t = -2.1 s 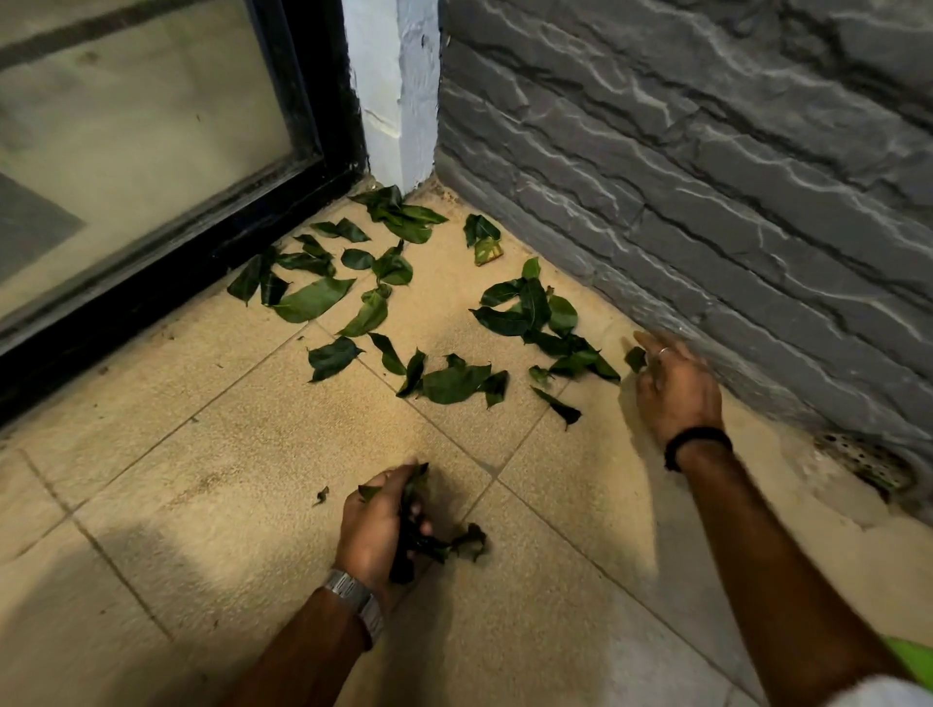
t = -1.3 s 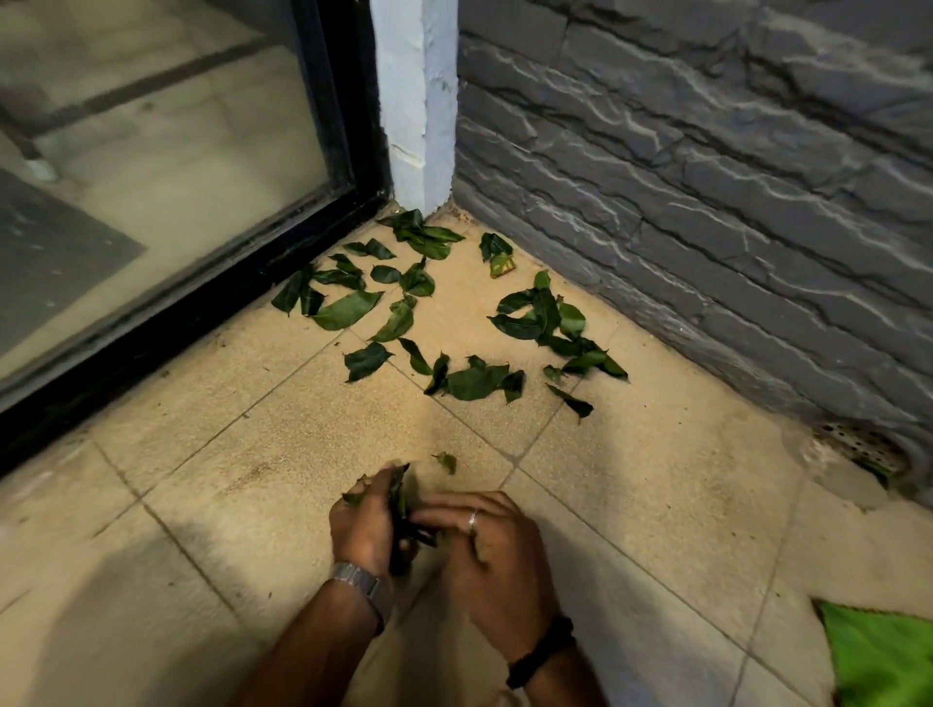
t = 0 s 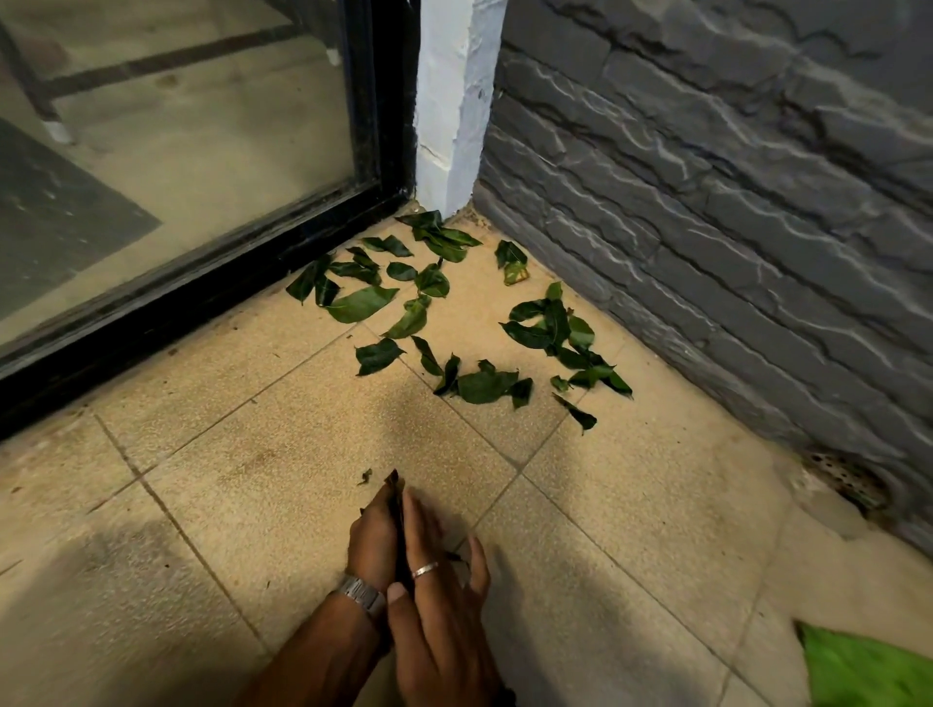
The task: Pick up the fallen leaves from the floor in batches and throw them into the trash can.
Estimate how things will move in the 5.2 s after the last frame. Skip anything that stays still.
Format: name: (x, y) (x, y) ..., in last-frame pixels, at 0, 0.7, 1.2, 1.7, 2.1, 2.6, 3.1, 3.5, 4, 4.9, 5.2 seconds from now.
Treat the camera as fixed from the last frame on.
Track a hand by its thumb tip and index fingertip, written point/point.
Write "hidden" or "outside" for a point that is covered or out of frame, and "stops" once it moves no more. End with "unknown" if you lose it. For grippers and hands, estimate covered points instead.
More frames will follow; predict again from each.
bunch of green leaves: (397, 525) (412, 518) (421, 528) (402, 519) (351, 449) (324, 403) (284, 409) (266, 386) (235, 393) (282, 430) (289, 429)
narrow dark leaf: (577, 414) (565, 435) (456, 502) hidden hidden hidden hidden hidden hidden hidden hidden
dark green leaf: (378, 356) (378, 356) (378, 356) (378, 356) (375, 359) (358, 364) hidden hidden hidden hidden hidden
large light green leaf: (360, 303) (360, 303) (360, 303) (360, 303) (360, 303) (360, 303) (360, 303) (338, 315) hidden hidden hidden
pair of dark leaves: (312, 281) (312, 281) (312, 281) (312, 281) (312, 281) (312, 281) (312, 281) (312, 281) (312, 284) (286, 341) (291, 403)
left hand: (399, 460)/(423, 490) (412, 463)/(421, 483) (426, 468)/(442, 494) (407, 465)/(423, 485) (335, 402)/(348, 416) (309, 356)/(332, 375) (262, 368)/(266, 384) (250, 341)/(267, 353) (202, 351)/(221, 364) (257, 399)/(279, 394) (263, 386)/(286, 406)
right hand: (391, 600)/(404, 494) (553, 434)/(546, 421) (469, 505)/(462, 493) (423, 535)/(400, 494) (401, 362)/(379, 338) (361, 363)/(350, 354) (354, 326)/(342, 303) (334, 314)/(326, 301) (307, 292)/(298, 267) (297, 344)/(282, 343) (313, 411)/(291, 398)

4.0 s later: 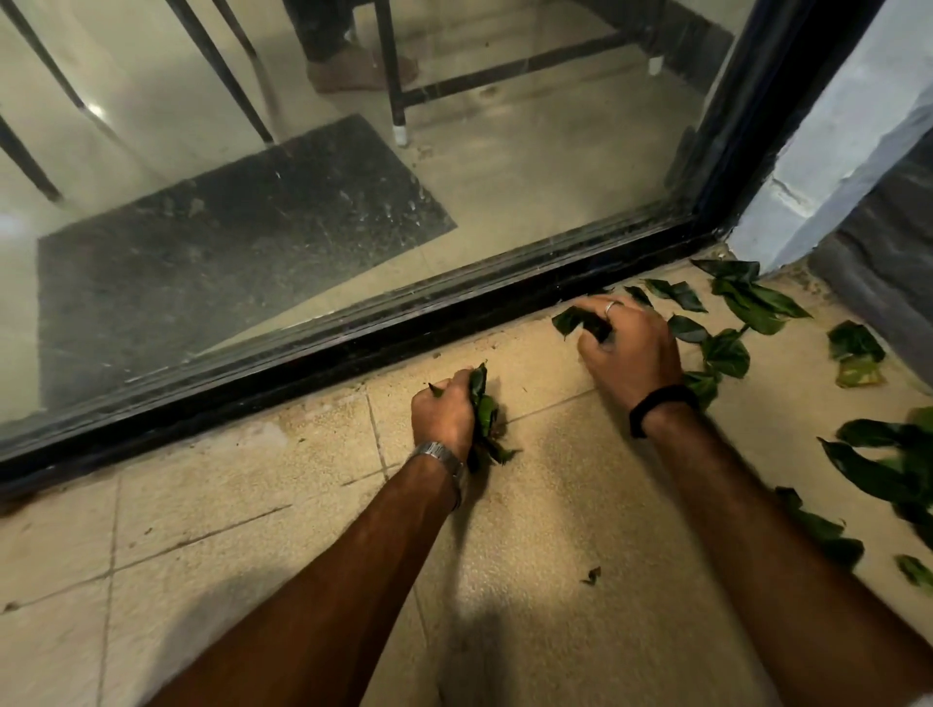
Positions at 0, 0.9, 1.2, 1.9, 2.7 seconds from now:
bunch of green leaves: (484, 423) (517, 481) (532, 491) (663, 621) (643, 615)
pair of dark leaves: (580, 321) (533, 372) (527, 446) hidden hidden
broad green leaf: (816, 526) (816, 526) (816, 526) (789, 559) hidden
small dark leaf: (843, 552) (843, 552) (843, 552) (831, 567) (818, 583)
left hand: (468, 371)/(479, 388) (501, 436)/(523, 440) (517, 431)/(536, 464) (666, 541)/(673, 575) (647, 529)/(672, 563)
right hand: (582, 334)/(579, 303) (550, 386)/(534, 379) (554, 472)/(536, 450) (805, 570)/(793, 538) (836, 566)/(826, 532)

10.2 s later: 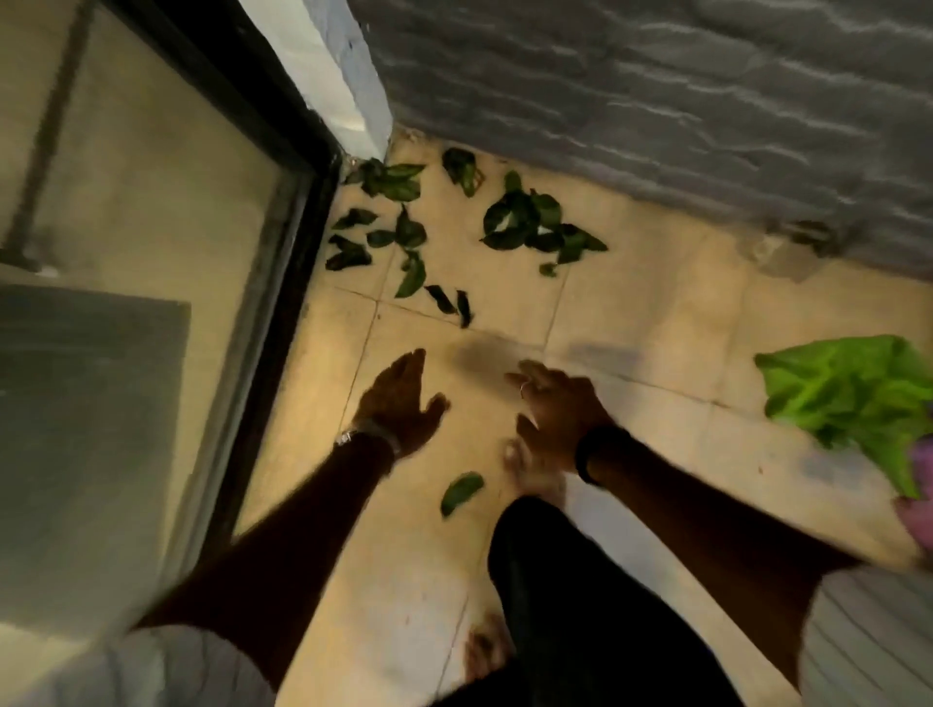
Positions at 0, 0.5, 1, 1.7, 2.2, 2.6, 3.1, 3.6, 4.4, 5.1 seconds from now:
bunch of dark green leaves: hidden (438, 297) (464, 349) (397, 388) (455, 380) (458, 375) (452, 365) (484, 368) (481, 358) (473, 369)
long green leaf: (462, 493) (462, 493) (462, 493) (462, 493) (477, 372) hidden hidden hidden hidden hidden
slender dark leaf: (592, 242) (592, 242) (592, 242) (592, 242) (592, 242) (592, 242) (592, 242) (592, 242) (592, 242) (575, 232)
oval green leaf: hidden (565, 251) (565, 251) (565, 251) (565, 251) (565, 251) (537, 259) (550, 255) stops
left hand: (441, 391)/(418, 343) (408, 302)/(400, 279) (457, 342)/(490, 345) (388, 386)/(397, 383) (436, 356)/(460, 366) (445, 356)/(460, 363) (440, 346)/(460, 360) (475, 344)/(495, 359) (476, 337)/(492, 353) (463, 342)/(479, 350)
right hand: (521, 415)/(509, 370) (457, 322)/(443, 301) (470, 357)/(456, 353) (436, 463)/(425, 449) (465, 374)/(464, 371) (479, 374)/(461, 368) (557, 270)/(548, 259) (553, 292)/(553, 279) (488, 381)/(480, 373) (594, 243)/(584, 231)

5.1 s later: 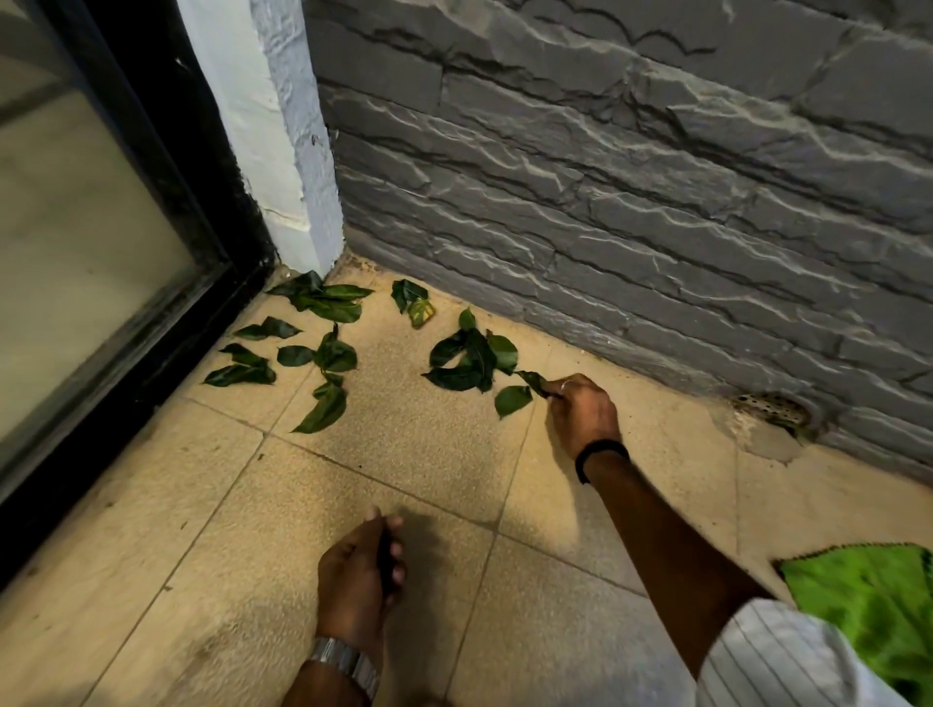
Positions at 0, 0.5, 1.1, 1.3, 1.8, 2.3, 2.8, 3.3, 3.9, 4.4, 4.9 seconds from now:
bunch of dark green leaves: (386, 560) (369, 581) (374, 576) (338, 568) (246, 567) (273, 587) (234, 603) (241, 557) (237, 469) (234, 411) (370, 402)
oval green leaf: (512, 399) (512, 399) (512, 399) (512, 399) (438, 455) (320, 544) hidden hidden hidden hidden hidden
curled light green leaf: (324, 407) (324, 407) (324, 407) (324, 407) (324, 407) (324, 407) (324, 407) (271, 437) hidden hidden hidden
folded dark green leaves: (241, 367) (241, 367) (241, 367) (241, 367) (241, 367) (241, 367) (241, 367) (241, 367) (236, 374) (238, 392) hidden
left hand: (378, 510)/(402, 525) (355, 508)/(369, 548) (355, 508)/(385, 560) (308, 515)/(339, 556) (217, 525)/(244, 548) (246, 533)/(288, 547) (203, 557)/(239, 583) (204, 516)/(223, 535) (185, 389)/(219, 408) (215, 367)/(253, 390) (354, 353)/(369, 387)
right hand: (560, 398)/(548, 385) (557, 387)/(555, 381) (388, 580)/(355, 565) (438, 483)/(419, 467) (451, 470)/(433, 464) (348, 543)/(320, 534) (307, 454)/(281, 434) (293, 444)/(285, 424) (273, 384)/(241, 359) (249, 401)/(243, 388) (458, 391)/(450, 381)

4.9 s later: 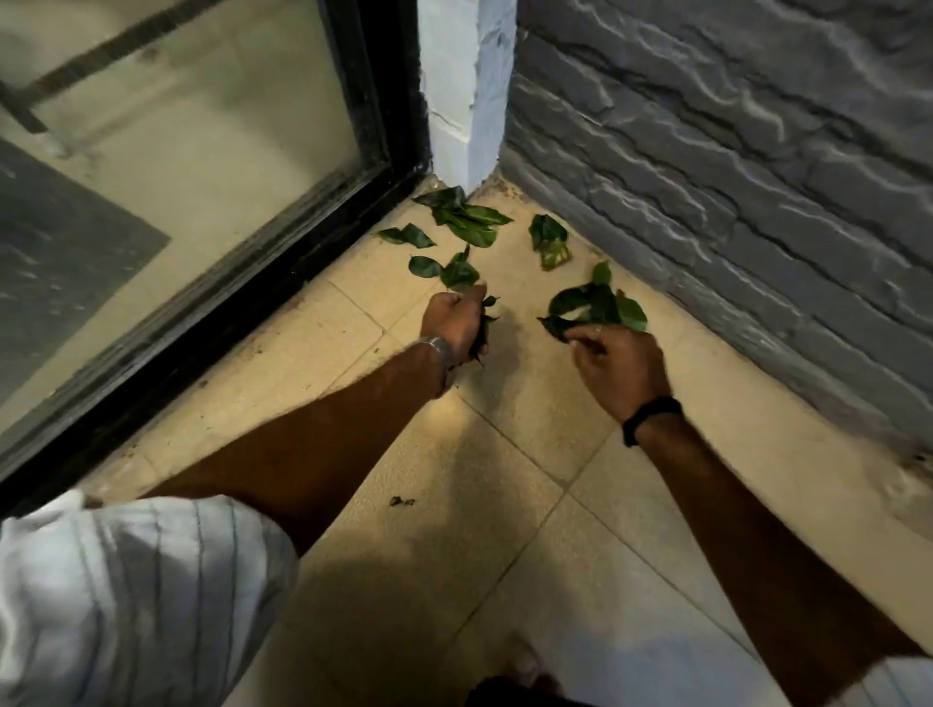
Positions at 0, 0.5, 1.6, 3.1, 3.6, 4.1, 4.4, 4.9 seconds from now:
bunch of dark green leaves: (483, 329) (458, 344) (388, 120) (508, 381) (455, 361) (446, 366) (425, 371) (438, 391)
elongated green leaf: hidden hidden hidden hidden (522, 403) (517, 404) (514, 405) (449, 372)
left hand: (480, 277)/(485, 315) (451, 299)/(469, 320) (472, 46)/(430, 97) (492, 327)/(518, 349) (456, 309)/(457, 337) (440, 319)/(468, 336) (410, 320)/(420, 350) (429, 336)/(459, 359)
right hand: (571, 343)/(565, 331) (585, 339)/(582, 330) (609, 316)/(595, 291) (517, 370)/(504, 338) (597, 332)/(595, 319) (464, 368)/(449, 356) (498, 399)/(489, 374) (463, 383)/(460, 362)

